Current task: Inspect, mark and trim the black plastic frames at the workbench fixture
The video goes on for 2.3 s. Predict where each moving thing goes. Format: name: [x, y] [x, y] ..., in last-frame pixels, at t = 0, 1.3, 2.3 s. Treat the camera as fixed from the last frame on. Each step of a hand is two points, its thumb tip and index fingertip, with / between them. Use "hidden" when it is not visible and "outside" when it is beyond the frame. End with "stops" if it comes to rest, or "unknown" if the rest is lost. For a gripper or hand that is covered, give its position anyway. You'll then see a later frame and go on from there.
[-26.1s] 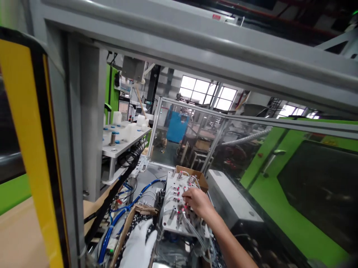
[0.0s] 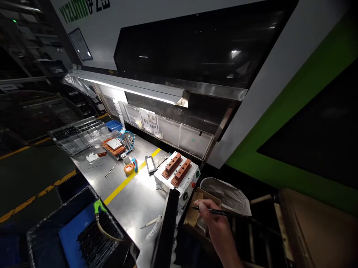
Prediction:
black plastic frame: hidden [182, 223] [158, 206]
black marker pen: [213, 211] [207, 188] [192, 264]
right hand: [200, 204]/[196, 205] [191, 184]/[188, 190] [179, 252]/[174, 248]

